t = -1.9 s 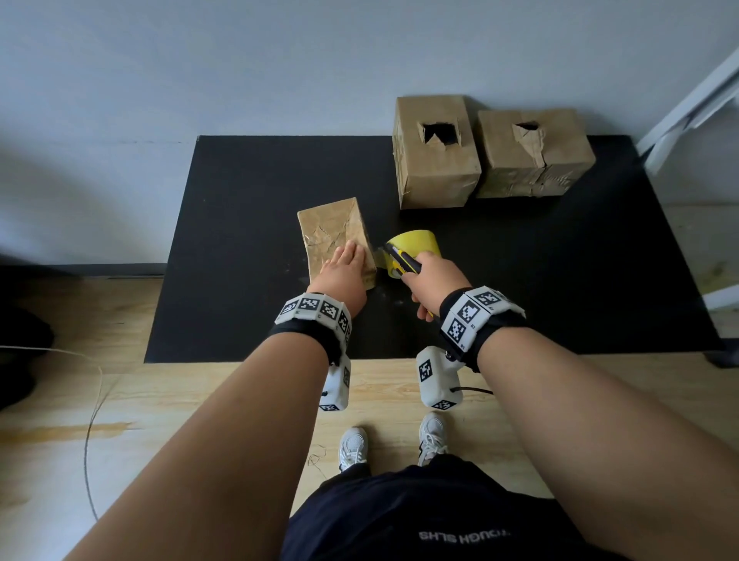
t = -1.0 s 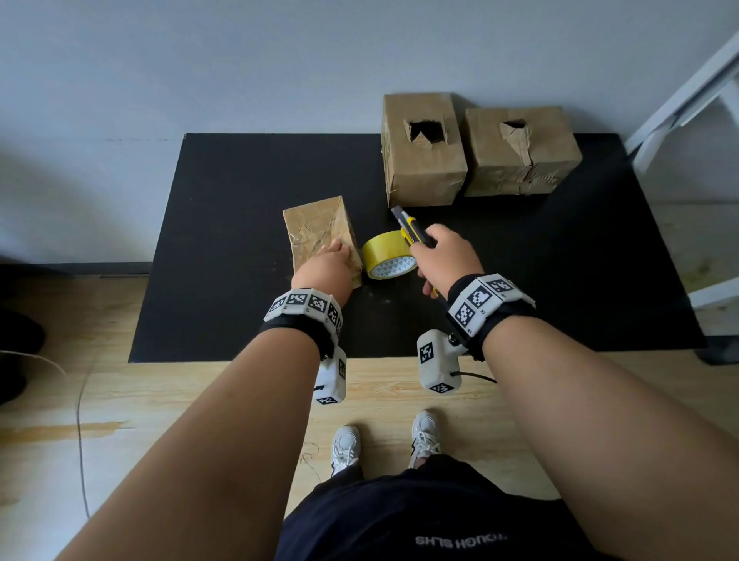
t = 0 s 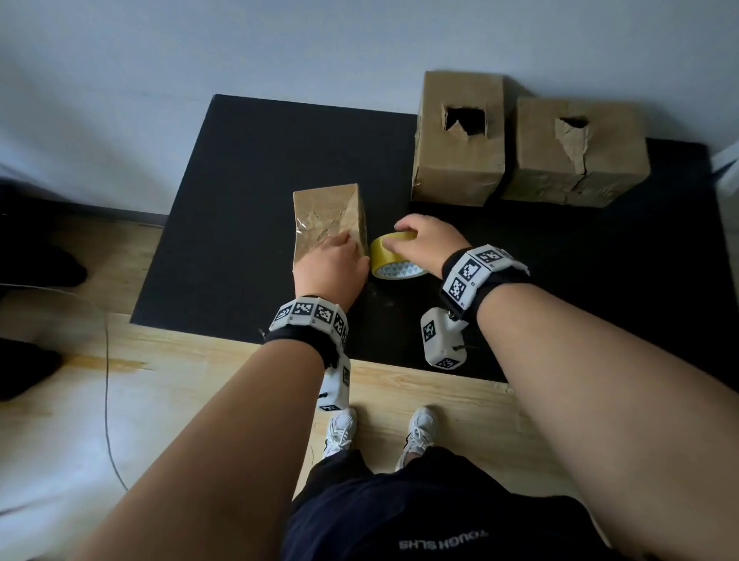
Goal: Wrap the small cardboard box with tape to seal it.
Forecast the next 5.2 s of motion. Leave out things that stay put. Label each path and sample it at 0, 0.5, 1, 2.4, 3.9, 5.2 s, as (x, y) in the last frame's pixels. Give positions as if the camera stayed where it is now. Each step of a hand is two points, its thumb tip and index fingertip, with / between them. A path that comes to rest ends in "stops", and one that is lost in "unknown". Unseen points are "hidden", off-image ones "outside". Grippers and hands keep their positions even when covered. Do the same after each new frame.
small cardboard box: (329, 220) (331, 224) (331, 224) (326, 224) (326, 224) (336, 238)
yellow tape roll: (396, 256) (390, 267) (414, 238) (421, 263) (422, 242) (501, 273)
left hand: (362, 253)/(355, 243) (358, 259)/(348, 242) (363, 253)/(351, 235) (383, 238)/(381, 229) (402, 220)/(405, 226) (305, 258)/(303, 225)
right hand: (385, 237)/(395, 228) (384, 274)/(391, 262) (413, 253)/(416, 243) (414, 262)/(423, 245) (416, 250)/(419, 245) (438, 236)/(443, 237)

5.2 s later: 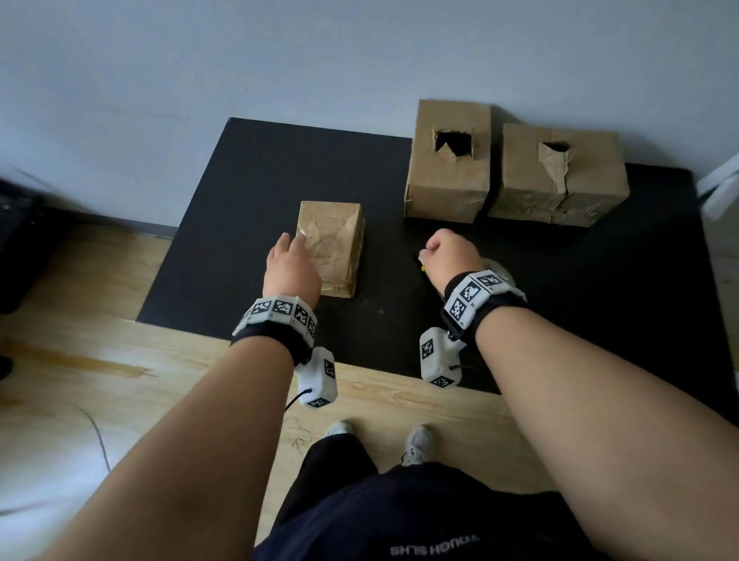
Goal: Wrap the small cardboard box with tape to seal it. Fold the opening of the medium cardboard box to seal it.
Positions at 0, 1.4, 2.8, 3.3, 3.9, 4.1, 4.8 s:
small cardboard box: (329, 245) (333, 256) (327, 250) (328, 226) (320, 122) (320, 124) (319, 129)
left hand: (300, 263)/(300, 233) (310, 244)/(300, 254) (321, 267)/(291, 203) (309, 226)/(302, 220) (287, 136)/(284, 123) (289, 139)/(286, 113) (374, 156)/(373, 128)
right hand: (425, 246)/(430, 249) (337, 252)/(382, 237) (324, 270)/(367, 214) (345, 223)/(375, 224) (339, 139)/(350, 120) (350, 143)/(361, 120) (451, 163)/(471, 148)

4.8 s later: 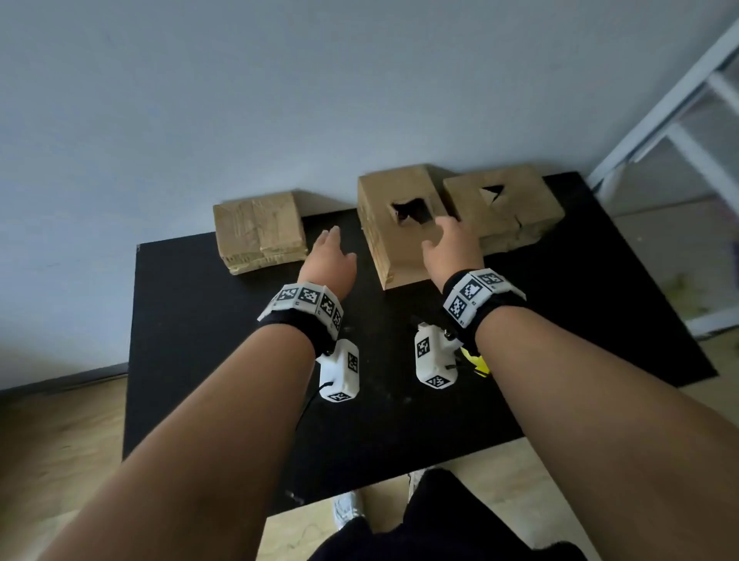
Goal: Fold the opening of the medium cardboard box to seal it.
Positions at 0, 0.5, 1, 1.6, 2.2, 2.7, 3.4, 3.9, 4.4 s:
medium cardboard box with torn opening: (404, 224) (400, 229) (392, 250) (324, 345) (304, 349) (311, 354) (311, 359) stops
left hand: (348, 253)/(333, 223) (388, 260)/(378, 250) (376, 293)/(364, 273) (260, 393)/(263, 361) (249, 368)/(223, 371) (280, 353)/(238, 346) (275, 357)/(243, 351) (278, 369)/(279, 349) (283, 366)/(288, 352)
right hand: (429, 239)/(438, 218) (437, 246)/(450, 241) (425, 257)/(446, 240) (371, 359)/(368, 363) (345, 320)/(365, 305) (301, 357)/(330, 332) (332, 353)/(313, 340) (305, 364)/(313, 342) (315, 366)/(308, 329)

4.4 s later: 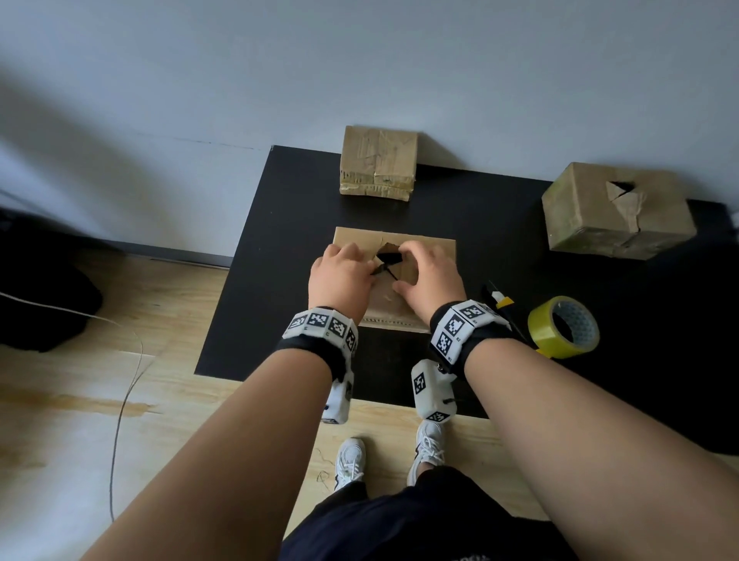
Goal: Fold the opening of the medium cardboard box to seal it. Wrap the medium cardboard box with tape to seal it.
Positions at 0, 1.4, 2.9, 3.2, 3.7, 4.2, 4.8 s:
medium cardboard box with torn opening: (391, 278) (392, 271) (412, 275) stops
yellow tape roll: (563, 326) (563, 326) (576, 313) (583, 298) (600, 304) (605, 296) (596, 291)
left hand: (370, 270)/(376, 262) (354, 286)/(364, 257) (525, 309)/(525, 299) (558, 279)/(557, 307) (575, 273)/(573, 298) (591, 282)/(578, 290) (587, 269)/(568, 273)
right hand: (395, 282)/(400, 248) (440, 275)/(459, 253) (583, 316)/(567, 308) (585, 292)/(572, 297) (602, 298)/(606, 294) (599, 284)/(603, 290) (601, 288)/(591, 283)

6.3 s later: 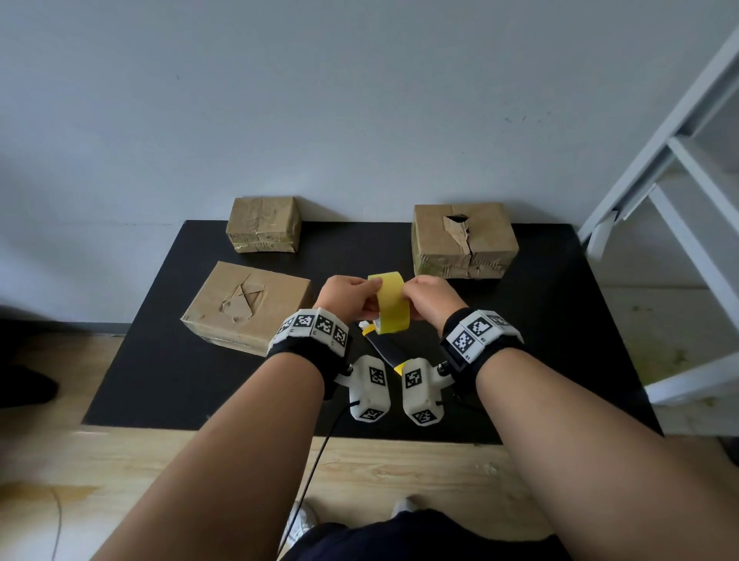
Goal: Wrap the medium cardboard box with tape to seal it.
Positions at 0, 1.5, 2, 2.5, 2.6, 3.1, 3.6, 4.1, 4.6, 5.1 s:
yellow tape roll: (390, 302) (397, 291) (395, 297) (399, 295) (397, 296) (387, 297) (389, 303) (389, 320) (390, 323) (384, 325)
left hand: (380, 281)/(377, 292) (390, 291)/(387, 293) (387, 290)/(385, 302) (389, 291)/(388, 301) (385, 287)/(385, 298) (356, 283)/(359, 265) (371, 282)/(367, 286) (364, 319)/(365, 305) (362, 304)/(361, 299) (360, 296)/(364, 301)
right hand: (403, 294)/(398, 297) (415, 298)/(400, 279) (405, 295)/(396, 284) (418, 299)/(401, 284) (421, 297)/(397, 281) (406, 301)/(394, 287) (403, 304)/(388, 292) (385, 311)/(385, 311) (392, 306)/(394, 310) (375, 309)/(386, 304)

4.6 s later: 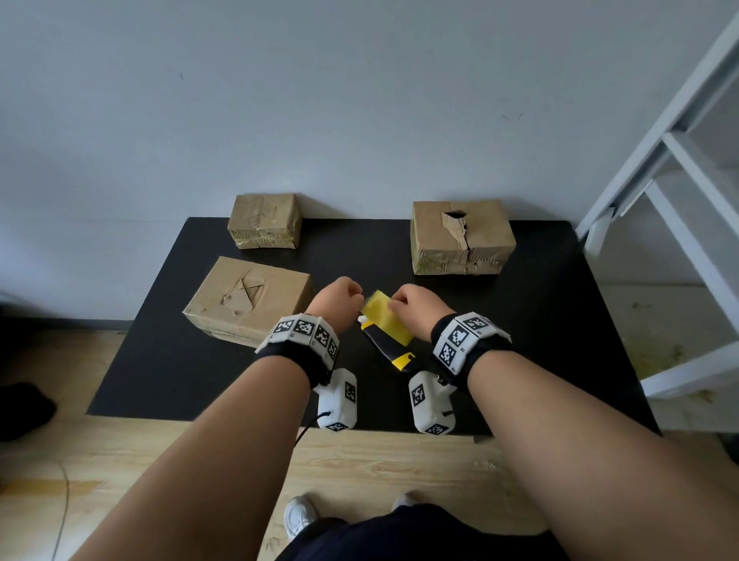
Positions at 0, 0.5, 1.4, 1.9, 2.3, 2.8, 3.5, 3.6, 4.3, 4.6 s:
yellow tape roll: (387, 316) (381, 318) (370, 309) (360, 317) (367, 330) (322, 329) (284, 305) stops
left hand: (360, 297)/(359, 293) (358, 289)/(361, 294) (320, 260)/(327, 267) (279, 255)/(291, 261) (254, 253)/(266, 257) (189, 262)/(197, 265) (164, 268)/(175, 271) (168, 270)/(178, 273) (195, 279)/(198, 283) (202, 288)/(201, 293)
right hand: (389, 299)/(391, 303) (372, 301)/(383, 297) (363, 286)/(377, 302) (349, 300)/(363, 314) (343, 305)/(371, 320) (294, 311)/(321, 314) (264, 282)/(285, 287) (265, 280)/(282, 284) (277, 277)/(279, 281) (277, 278)/(280, 279)

